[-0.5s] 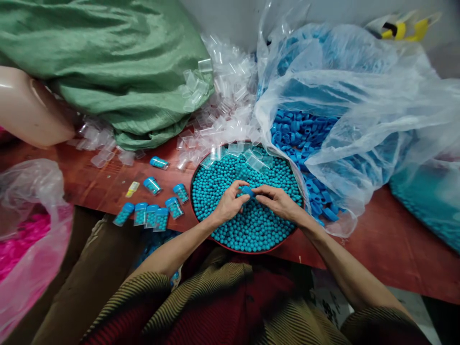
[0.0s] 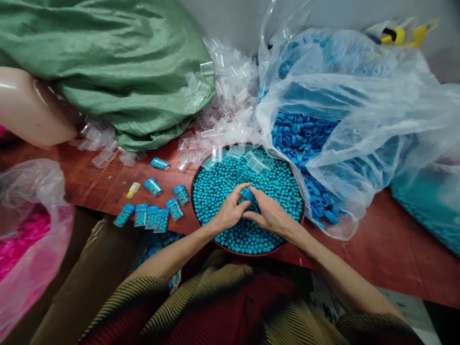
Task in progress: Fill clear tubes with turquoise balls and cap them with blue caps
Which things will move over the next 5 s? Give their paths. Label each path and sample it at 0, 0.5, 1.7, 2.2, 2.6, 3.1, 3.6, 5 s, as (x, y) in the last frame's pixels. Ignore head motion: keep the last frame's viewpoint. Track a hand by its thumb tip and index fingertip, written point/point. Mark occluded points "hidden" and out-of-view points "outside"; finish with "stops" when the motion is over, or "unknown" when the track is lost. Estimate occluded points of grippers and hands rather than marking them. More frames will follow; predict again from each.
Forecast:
clear tube of turquoise balls with blue cap: (248, 196) (248, 196) hidden (178, 191) stops
left hand: (250, 202)/(251, 184) (256, 200)/(253, 191) (178, 185)/(172, 173) (239, 186)/(240, 175) (245, 185)/(246, 176) (256, 188)/(251, 180) (250, 182)/(249, 182) (239, 194)/(238, 190)
right hand: (244, 209)/(243, 188) (241, 214)/(244, 188) (250, 184)/(248, 172) (262, 176)/(262, 178) (286, 153)/(288, 151) (265, 189)/(258, 177) (287, 184)/(274, 177) (264, 198)/(251, 198)

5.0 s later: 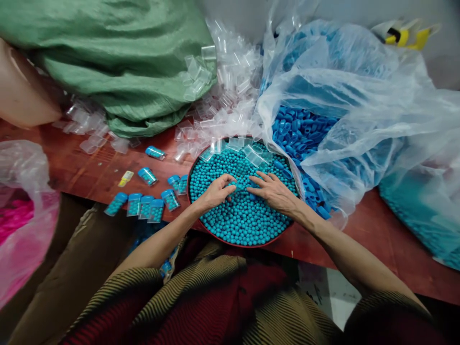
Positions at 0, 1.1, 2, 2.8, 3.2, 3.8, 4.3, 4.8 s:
clear tube of turquoise balls with blue cap: (231, 186) (247, 187) (246, 186) (241, 186) (243, 187) (243, 190) (186, 179) (172, 161)
left hand: (237, 187)/(236, 183) (248, 192)/(248, 182) (248, 194)/(249, 176) (245, 188)/(245, 179) (248, 193)/(248, 178) (250, 191)/(249, 185) (189, 182)/(189, 174) (230, 174)/(228, 164)
right hand: (261, 192)/(248, 192) (254, 187)/(243, 178) (253, 185)/(251, 188) (247, 193)/(245, 188) (249, 185)/(247, 173) (236, 210)/(240, 182) (264, 176)/(265, 164) (267, 175)/(268, 169)

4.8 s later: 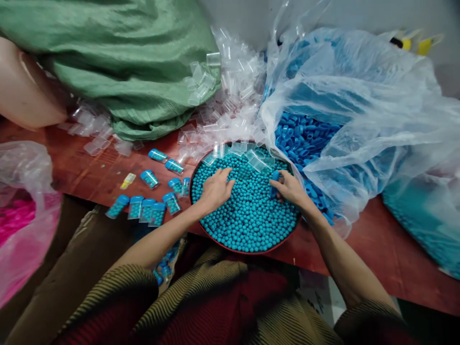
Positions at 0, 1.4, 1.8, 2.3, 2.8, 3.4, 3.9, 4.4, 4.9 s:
clear tube of turquoise balls with blue cap: hidden (250, 178) (253, 181) (255, 186) (255, 189) (253, 195) (252, 190) (250, 192) (183, 182)
left hand: (232, 179)/(231, 169) (254, 183)/(255, 180) (261, 187)/(258, 174) (255, 192)/(260, 181) (256, 195)/(259, 178) (258, 201)/(259, 190) (255, 198)/(254, 180) (259, 197)/(257, 190) (189, 183)/(188, 172)
right hand: (270, 180)/(271, 174) (265, 180)/(261, 175) (266, 187)/(255, 179) (261, 189)/(260, 188) (262, 192)/(259, 193) (262, 199)/(258, 200) (260, 192)/(255, 178) (240, 210)/(250, 183) (259, 178)/(262, 169)

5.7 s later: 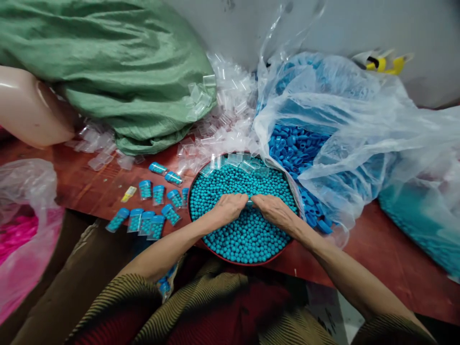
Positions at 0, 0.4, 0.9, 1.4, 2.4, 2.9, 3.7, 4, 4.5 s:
clear plastic tube: (249, 201) (245, 207) (237, 207) (235, 202) (232, 194) (230, 194) (234, 192) (236, 193) hidden
left hand: (243, 204)/(242, 204) (241, 216)/(239, 214) (238, 209)/(238, 211) (232, 213)/(247, 199) (225, 188)/(227, 181) (225, 191)/(225, 183) (229, 187)/(230, 181) (232, 189)/(234, 182) (245, 175)/(251, 163)
right hand: (254, 204)/(254, 208) (250, 211)/(252, 214) (245, 204)/(242, 207) (244, 215)/(249, 222) unknown

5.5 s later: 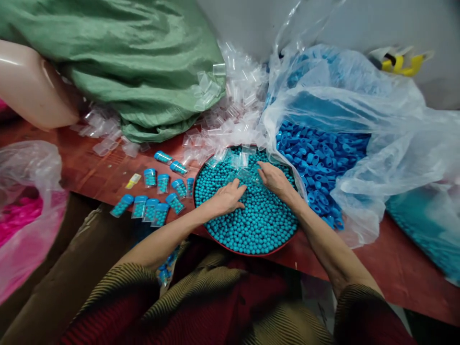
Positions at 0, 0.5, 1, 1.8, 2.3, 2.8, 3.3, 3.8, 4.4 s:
bunch of clear plastic tubes: (248, 176) (251, 183) (247, 179) (239, 178) (241, 181) (244, 183) (247, 188) (229, 197) hidden
left hand: (243, 203)/(245, 191) (242, 203)/(245, 199) (246, 210)/(250, 198) (245, 214)/(245, 201) (244, 213)/(250, 191) (242, 213)/(248, 195) (245, 212)/(247, 186) (225, 206)/(226, 184) (237, 199)/(235, 182)
right hand: (260, 171)/(256, 165) (256, 199)/(252, 195) (262, 187)/(259, 178) (248, 177)/(247, 173) (248, 184)/(238, 180) (250, 188)/(246, 186) (253, 188)/(243, 184) (244, 231)/(237, 224) (271, 173)/(266, 167)

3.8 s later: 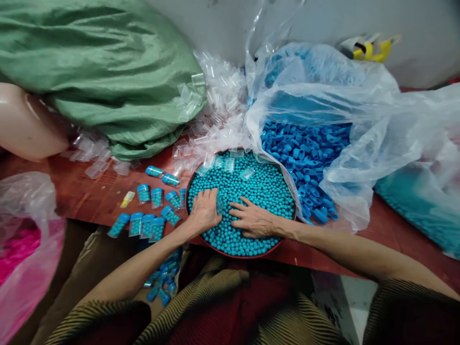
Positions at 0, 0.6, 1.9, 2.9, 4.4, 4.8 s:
handful of blue caps: hidden hidden hidden hidden (301, 147) (277, 157)
bunch of clear plastic tubes: (221, 203) hidden (242, 181) (235, 187) stops
left hand: (219, 212)/(218, 190) (230, 204)/(227, 187) (247, 202)/(232, 172) (223, 208)/(225, 206) (243, 206)/(245, 199) (245, 208)/(246, 201)
right hand: (241, 235)/(233, 228) (260, 173)/(255, 168) (255, 175)/(251, 170) (256, 195)/(256, 189) (295, 144)/(295, 148) (278, 162)/(277, 153)

